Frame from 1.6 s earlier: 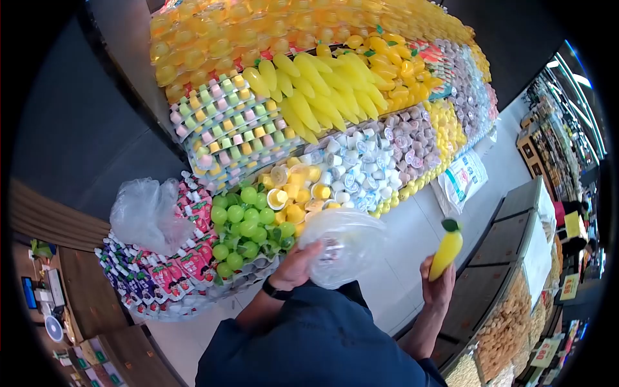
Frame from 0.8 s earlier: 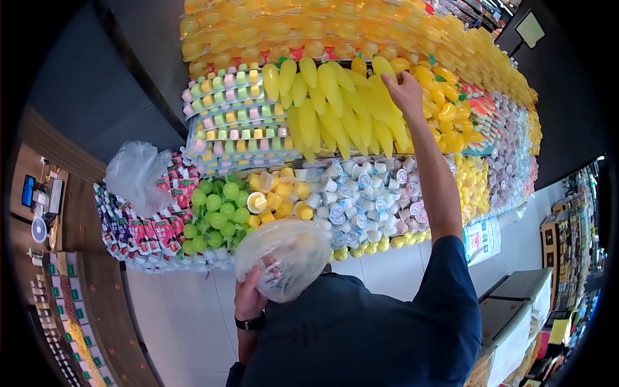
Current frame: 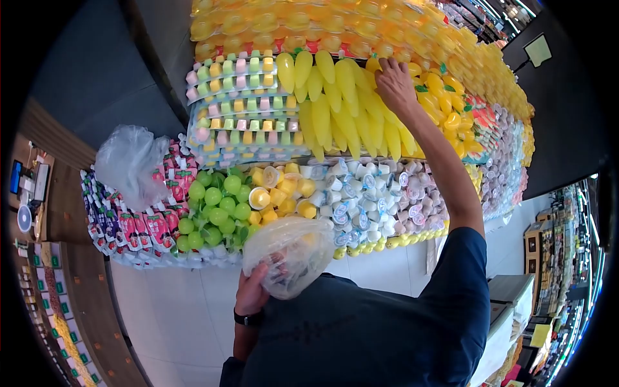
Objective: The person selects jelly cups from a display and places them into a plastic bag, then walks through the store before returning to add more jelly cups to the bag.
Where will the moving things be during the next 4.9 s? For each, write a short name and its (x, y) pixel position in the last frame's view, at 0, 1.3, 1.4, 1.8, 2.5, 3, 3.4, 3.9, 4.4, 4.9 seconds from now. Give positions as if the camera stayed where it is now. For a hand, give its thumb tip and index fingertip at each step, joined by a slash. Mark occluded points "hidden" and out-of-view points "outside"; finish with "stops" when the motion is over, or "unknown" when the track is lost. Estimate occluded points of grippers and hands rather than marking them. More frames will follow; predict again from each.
clear plastic bag: (289, 255) (295, 251) (294, 252) (289, 253) (281, 254) (278, 254) (249, 281) (253, 264) (277, 262) (284, 277)
yellow banana-shaped jelly: (377, 77) (371, 78) (366, 80) (361, 77) hidden hidden hidden hidden hidden hidden
round green jelly with leaf: (232, 184) (232, 184) (232, 184) (232, 184) (232, 184) (232, 184) (232, 184) (250, 167) (302, 261) hidden
right hand: (385, 84)/(383, 78) (369, 79)/(373, 63) (363, 87)/(362, 75) (368, 84)/(374, 75) (381, 119)/(384, 109) (333, 249)/(331, 236) (234, 196)/(235, 180) (231, 186)/(239, 158) (304, 270)/(293, 254) (313, 267)/(307, 243)

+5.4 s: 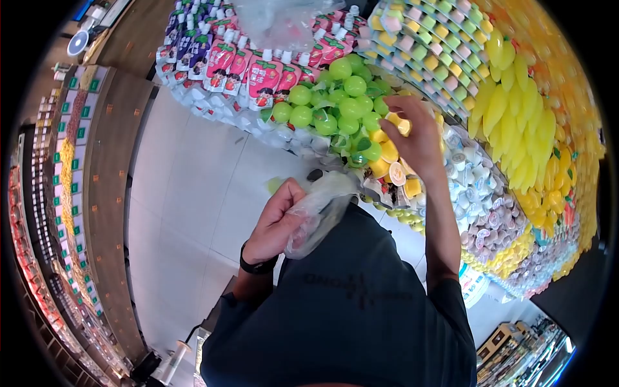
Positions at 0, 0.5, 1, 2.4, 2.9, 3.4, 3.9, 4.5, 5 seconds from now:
clear plastic bag: (319, 213) (329, 216) (390, 208) (436, 343) (451, 354) (487, 336) (497, 329) (506, 324) (524, 309)
round green jelly with leaf: (382, 104) (378, 108) (350, 195) (416, 302) (432, 321) (469, 314) (478, 313) (490, 314) (511, 294)
left hand: (304, 212)/(297, 208) (291, 210)/(283, 209) (381, 203)/(367, 196) (464, 341)/(466, 336) (476, 354)/(474, 355) (512, 325)/(509, 327) (518, 318)/(516, 315) (518, 320)/(517, 320) (531, 306)/(528, 305)
right hand: (384, 123)/(389, 105) (369, 121)/(374, 95) (374, 219)/(368, 191) (412, 346)/(416, 341) (430, 351)/(430, 351) (473, 341)/(473, 340) (486, 337)/(485, 336) (498, 326)/(497, 322) (524, 306)/(525, 304)

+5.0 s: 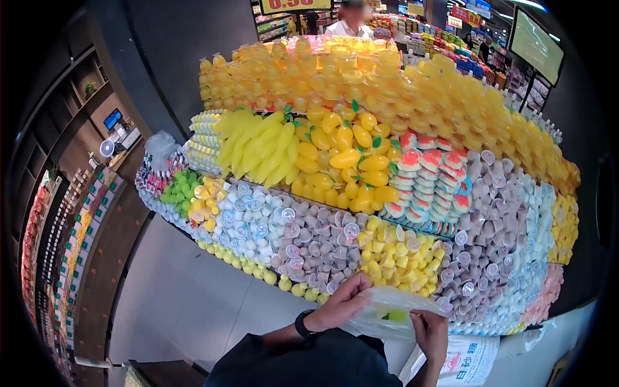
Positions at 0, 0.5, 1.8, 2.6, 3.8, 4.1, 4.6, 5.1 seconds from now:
clear plastic bag: (389, 313) (434, 265) (441, 268) (440, 269) (440, 262) (443, 263) (439, 264) (436, 261)
round green jelly with leaf: (396, 315) hidden (450, 263) (443, 267) hidden hidden hidden hidden
purple jelly cup: hidden hidden (509, 182) (506, 165) (443, 260) (446, 263) hidden hidden
purple jelly cup: hidden hidden hidden hidden (509, 183) (505, 182) (505, 171) (442, 260)
left hand: (369, 293)/(361, 293) (407, 253)/(400, 257) (413, 273)/(405, 251) (413, 273)/(404, 257) (412, 268)/(410, 260) (419, 271)/(417, 262) (415, 270)/(413, 262) (418, 270)/(416, 255)
right hand: (413, 316)/(415, 313) (449, 262)/(450, 259) (488, 225)/(489, 219) (503, 163)/(509, 154) (491, 225)/(493, 218) (499, 184)/(505, 175) (495, 177)/(501, 164) (429, 273)/(432, 254)

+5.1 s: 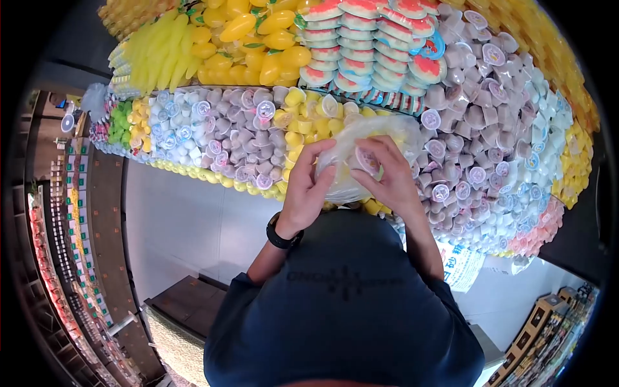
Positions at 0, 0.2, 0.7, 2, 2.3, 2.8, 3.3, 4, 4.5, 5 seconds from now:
clear plastic bag: (368, 155) (369, 153) (386, 158) (387, 157) (392, 159) (375, 158) (376, 155) (386, 155) (391, 156) (360, 151)
round green jelly with leaf: hidden hidden (400, 166) (401, 167) (406, 169) (387, 160) (393, 162) (399, 166) (405, 167) (372, 161)
purple jelly cup: (366, 160) (362, 156) (389, 154) (394, 159) (400, 161) (369, 151) (379, 153) (391, 155) (399, 158) (344, 151)
white jelly cup with blue lid: hidden hidden hidden (554, 99) (555, 98) (484, 155) (361, 165) (356, 169) (363, 169) (348, 158)
white jelly cup with blue lid: hidden hidden hidden hidden hidden hidden hidden (565, 104) (564, 100) (528, 133)
left hand: (334, 169)/(333, 144) (328, 165)/(327, 142) (339, 161)/(341, 137) (338, 160)/(342, 139) (344, 161)/(349, 138) (335, 162)/(334, 137) (336, 154)/(339, 135) (339, 153)/(344, 159) (347, 153)/(351, 161) (326, 153)/(333, 143)
right hand: (357, 173)/(362, 144) (356, 172)/(360, 144) (409, 186)/(413, 169) (551, 92)/(559, 101) (553, 92)/(560, 99) (486, 157)/(492, 141) (369, 175)/(366, 154) (581, 144)/(582, 144) (559, 98)/(569, 108) (533, 136)/(538, 128)

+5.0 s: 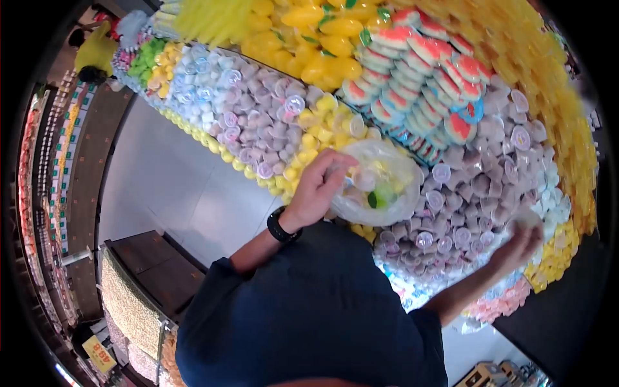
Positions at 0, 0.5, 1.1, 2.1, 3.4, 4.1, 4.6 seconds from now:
clear plastic bag: (374, 182) (363, 181) (378, 208) (185, 294) (93, 209) (83, 125) (99, 69)
round green jelly with leaf: (381, 195) (368, 197) hidden (192, 302) (93, 206) (85, 121) (99, 71)
purple jelly cup: (364, 180) hidden hidden hidden hidden (81, 127) (96, 79)
white jelly cup with blue lid: (361, 184) (351, 169) hidden hidden hidden hidden hidden
left hand: (343, 172)/(353, 166) (331, 177)/(344, 166) (318, 189)/(332, 184) (163, 304)/(160, 301) (86, 224)/(89, 219) (76, 128)/(79, 125) (93, 73)/(98, 64)
right hand: (527, 224)/(534, 218) (374, 196)/(388, 174) (449, 219)/(443, 219) (202, 277)/(207, 265) (93, 179)/(94, 179) (92, 116)/(94, 116) (109, 57)/(108, 58)

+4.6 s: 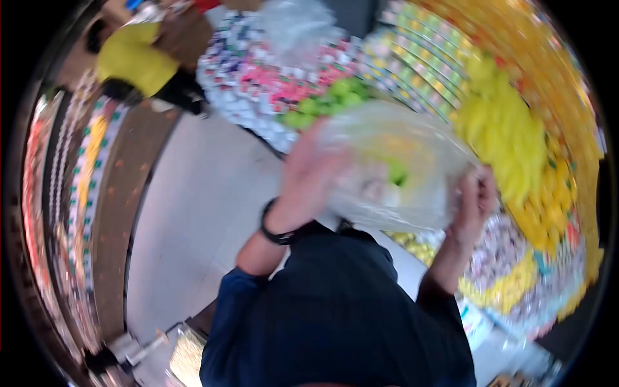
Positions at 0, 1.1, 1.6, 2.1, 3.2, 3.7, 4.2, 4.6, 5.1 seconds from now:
clear plastic bag: (397, 166) (398, 130) (394, 127) (396, 129) (404, 139) (402, 138) (448, 111) (464, 126) (502, 314)
round green jelly with leaf: (395, 172) (387, 138) hidden hidden (408, 139) (406, 140) hidden hidden hidden
purple jelly cup: (372, 186) hidden hidden (406, 138) (438, 155) (456, 162) (456, 214) (432, 253) (445, 339)
left hand: (340, 148)/(332, 113) (374, 124)/(374, 114) (374, 116)/(372, 113) (370, 114)/(370, 111) (375, 119)/(380, 113) (372, 112)/(378, 115) (426, 63)/(439, 79) (458, 64)/(462, 75) (536, 282)/(524, 299)
right hand: (467, 176)/(468, 181) (401, 147)/(399, 137) (384, 147)/(388, 128) (403, 151)/(409, 136) (429, 166)/(447, 152) (461, 171)/(457, 159) (460, 226)/(460, 211) (442, 268)/(434, 247) (449, 352)/(447, 335)

